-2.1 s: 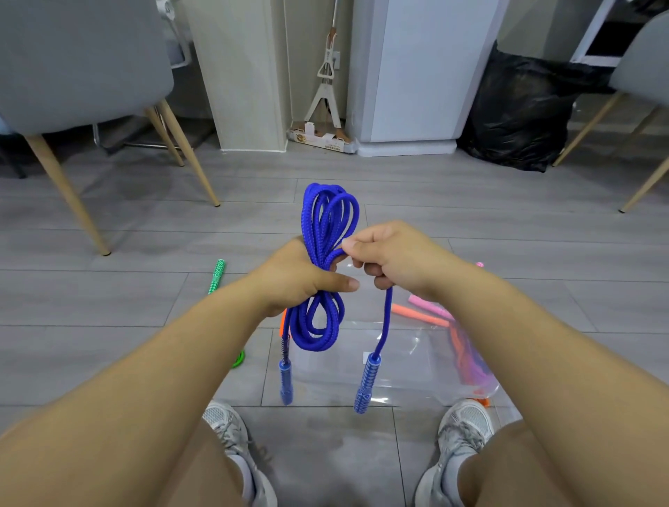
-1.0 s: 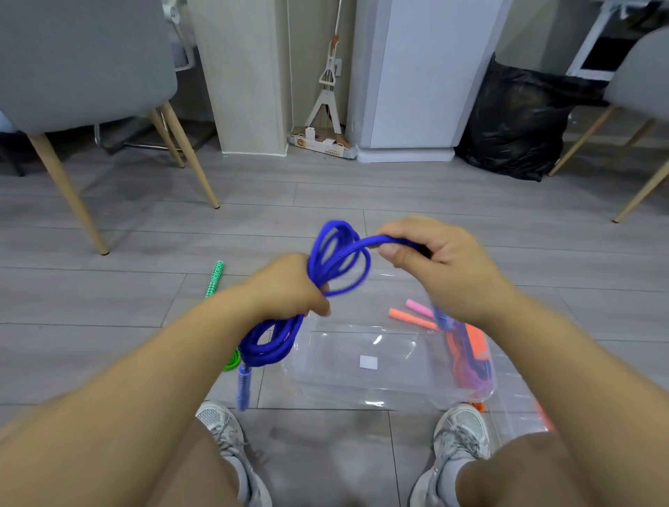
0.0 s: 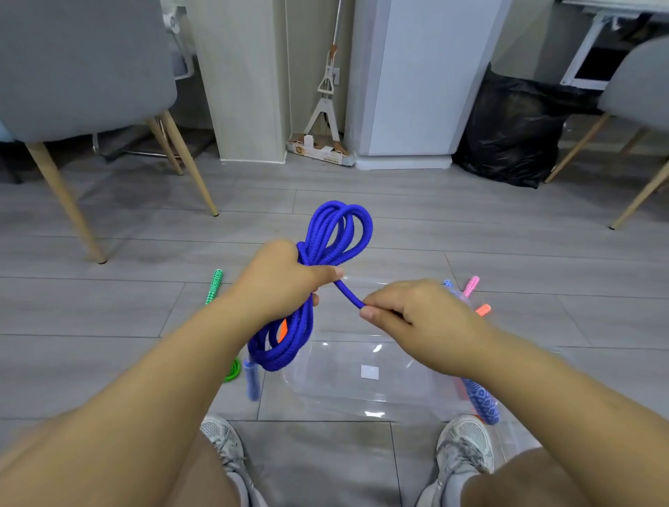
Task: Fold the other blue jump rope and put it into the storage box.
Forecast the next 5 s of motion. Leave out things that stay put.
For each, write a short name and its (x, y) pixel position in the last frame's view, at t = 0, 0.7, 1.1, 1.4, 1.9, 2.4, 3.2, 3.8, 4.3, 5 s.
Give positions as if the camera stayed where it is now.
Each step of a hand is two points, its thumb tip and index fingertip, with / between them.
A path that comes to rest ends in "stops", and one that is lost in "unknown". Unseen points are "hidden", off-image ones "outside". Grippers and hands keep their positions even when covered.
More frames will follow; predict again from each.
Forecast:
blue jump rope with patterned handles: (310, 267) (327, 279) (355, 319) (348, 295) (318, 248) (323, 267) (354, 306) (336, 256) stops
left hand: (342, 267)/(317, 282) (341, 271)/(326, 279) (378, 348)/(351, 324) (360, 315)/(373, 270) (338, 236)/(333, 245) (340, 268)/(323, 276) (368, 327)/(355, 318) (350, 222)/(341, 238) (341, 280)/(354, 252) (365, 284)/(359, 234)
right hand: (360, 303)/(386, 321) (373, 283)/(363, 288) (349, 258)/(348, 259) (367, 252)/(372, 252) (350, 269)/(345, 288) (361, 296)/(365, 305) (366, 270)/(366, 266) (351, 230)/(363, 266) (342, 218)/(353, 249) (341, 219)/(353, 238)

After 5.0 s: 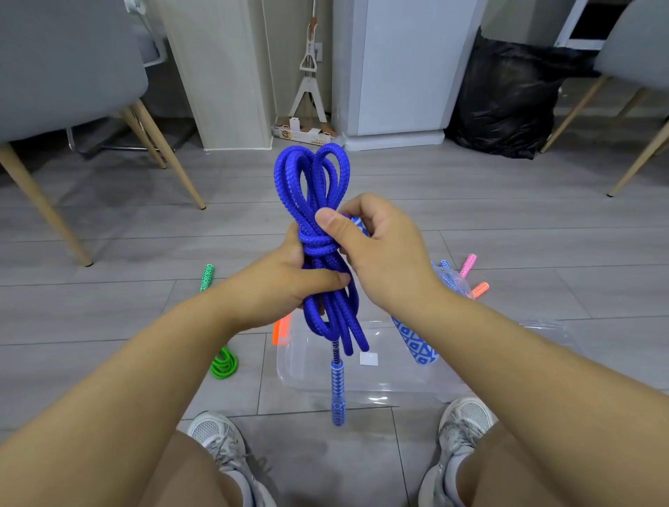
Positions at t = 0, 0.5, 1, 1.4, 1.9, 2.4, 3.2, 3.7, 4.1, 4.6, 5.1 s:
blue jump rope with patterned handles: (319, 245) (326, 232) (342, 218) (342, 213) (342, 213) (349, 206) (349, 201) (350, 221) (354, 261) (326, 225) (328, 211)
left hand: (349, 277)/(341, 221) (338, 265)/(340, 237) (331, 265)/(323, 227) (364, 277)/(324, 261) (323, 272)/(323, 255) (333, 257)/(336, 260) (318, 265)/(332, 223) (310, 265)/(336, 239) (300, 275)/(330, 266) (295, 252)/(289, 258) (301, 246)/(291, 254)
right hand: (318, 208)/(332, 228) (333, 201)/(346, 221) (352, 188)/(361, 211) (355, 184)/(361, 204) (356, 184)/(363, 204) (365, 179)/(371, 198) (365, 175)/(372, 197) (377, 218)/(380, 204) (422, 211)/(403, 184) (398, 215)/(412, 220) (416, 185)/(419, 187)

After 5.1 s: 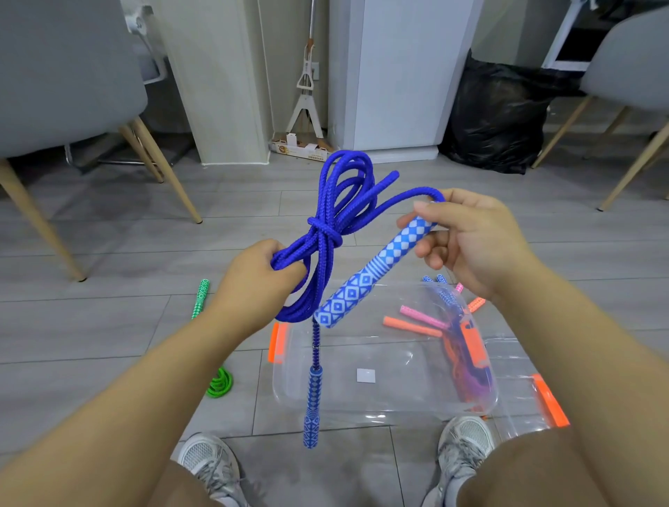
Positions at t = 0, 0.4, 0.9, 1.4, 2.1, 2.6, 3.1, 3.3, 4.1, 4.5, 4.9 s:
blue jump rope with patterned handles: (325, 231) (336, 225) (340, 222) (341, 221) (344, 226) (344, 232) (354, 233) (373, 270) (393, 277) (369, 304) (352, 315)
left hand: (298, 266)/(289, 274) (311, 266)/(305, 258) (315, 276)/(313, 253) (316, 275)/(312, 242) (326, 285)/(326, 264) (337, 279)/(332, 256) (350, 282)/(348, 257) (360, 319)/(356, 289) (294, 322)/(295, 323) (302, 326)/(289, 327) (284, 317)/(279, 324)
right hand: (411, 207)/(415, 209) (428, 191)/(422, 203) (426, 198)/(429, 205) (425, 200)/(430, 202) (397, 218)/(409, 216) (377, 220)/(374, 218) (372, 220)/(363, 207) (372, 203)/(402, 198) (429, 251)/(433, 249) (407, 288)/(394, 274) (397, 308)/(401, 309)

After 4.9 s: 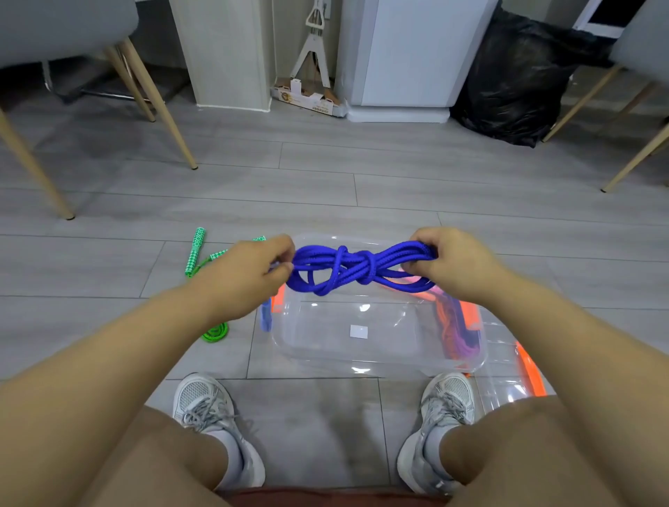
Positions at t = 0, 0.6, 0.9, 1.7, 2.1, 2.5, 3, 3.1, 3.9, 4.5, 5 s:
blue jump rope with patterned handles: (361, 267) (368, 267) (368, 260) (377, 230) (347, 219) (341, 242) (353, 231) (356, 221) (350, 216) (370, 207) (407, 194)
left hand: (291, 264)/(286, 269) (283, 257)/(268, 276) (276, 259)/(261, 278) (268, 249)/(266, 256) (319, 264)/(309, 208) (309, 269)/(301, 232) (320, 250)/(321, 196) (312, 233)/(315, 188) (319, 188)/(330, 187) (327, 210)/(320, 202) (311, 264)/(315, 246)
right hand: (405, 264)/(410, 265) (429, 263)/(437, 264) (429, 254)/(431, 254) (447, 231)/(445, 216) (407, 220)/(401, 206) (387, 263)/(379, 234) (327, 251)/(336, 245) (331, 240)/(336, 235) (321, 245)/(331, 183) (344, 221)/(355, 192) (380, 200)/(395, 175)

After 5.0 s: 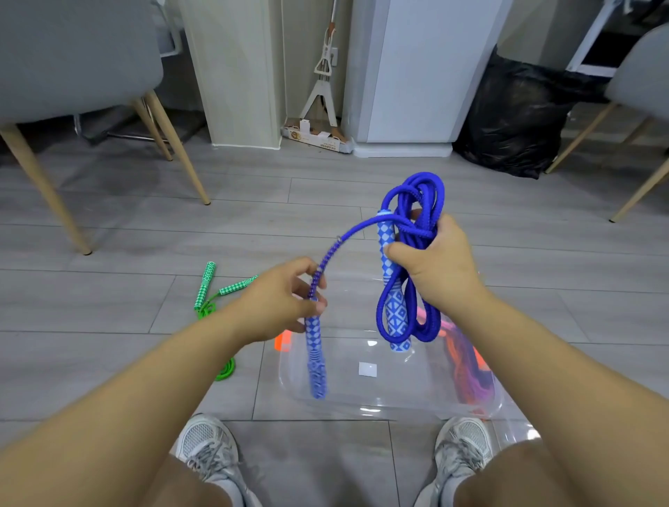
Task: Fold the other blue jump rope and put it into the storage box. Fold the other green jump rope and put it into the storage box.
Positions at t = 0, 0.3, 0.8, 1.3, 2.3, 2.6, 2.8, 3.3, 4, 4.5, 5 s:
blue jump rope with patterned handles: (414, 243) (372, 264) (359, 289) (377, 311) (327, 360) (327, 362) (319, 362) stops
green jump rope with patterned handles: (209, 310) (209, 310) (209, 310) (209, 310) (209, 310) (209, 310) (209, 310) (209, 310) (188, 284) (172, 270) (192, 270)
left hand: (321, 307)/(324, 291) (332, 254)/(325, 239) (329, 265)/(321, 259) (316, 305)/(306, 300) (303, 296)/(300, 277) (303, 297)/(300, 278) (302, 297)/(298, 278) (267, 304)/(264, 311) (220, 336)/(200, 333) (208, 329)/(187, 328) (207, 322)/(219, 315)
right hand: (387, 246)/(402, 222) (353, 272)/(359, 227) (341, 319)/(345, 242) (358, 327)/(364, 289) (310, 359)/(326, 344) (330, 358)/(338, 345) (320, 358)/(326, 356) (324, 312)/(330, 308) (241, 276)/(247, 272) (244, 296)/(238, 285) (225, 333)/(236, 298)

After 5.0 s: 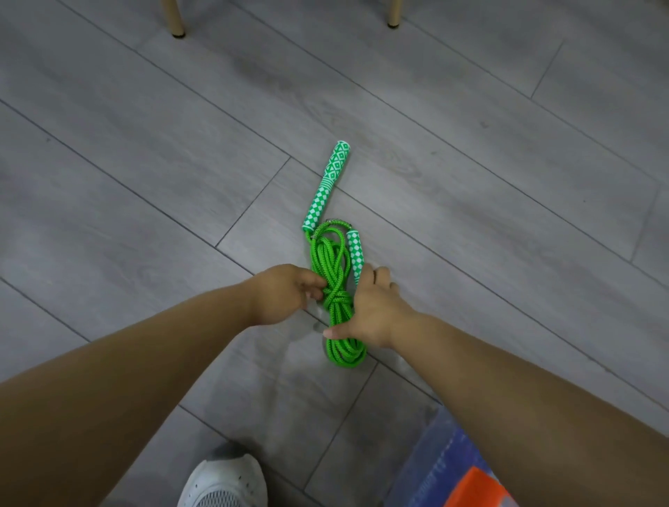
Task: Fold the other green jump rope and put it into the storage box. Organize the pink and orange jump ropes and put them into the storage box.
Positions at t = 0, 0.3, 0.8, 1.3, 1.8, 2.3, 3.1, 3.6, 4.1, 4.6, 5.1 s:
green jump rope with patterned handles: (337, 293) (341, 288) (358, 274) (349, 264) (366, 250) (625, 338) outside outside outside stops
clear storage box with orange latches: (481, 481) (481, 481) (481, 481) (481, 481) (481, 481) (481, 481) (481, 481) (481, 481) outside outside outside
left hand: (304, 294)/(326, 283) (286, 250)/(309, 215) (305, 260)/(286, 255) (298, 277)/(298, 282) (275, 284)/(265, 280) (378, 378)/(361, 358) (520, 482)/(528, 430) (521, 477)/(550, 419) outside/(561, 449) (431, 416)/(487, 346) (439, 401)/(439, 354)
right hand: (324, 334)/(364, 263) (364, 315)/(364, 271) (370, 301)/(381, 269) (347, 312)/(375, 252) (382, 297)/(390, 235) (615, 475)/outside outside outside outside outside outside

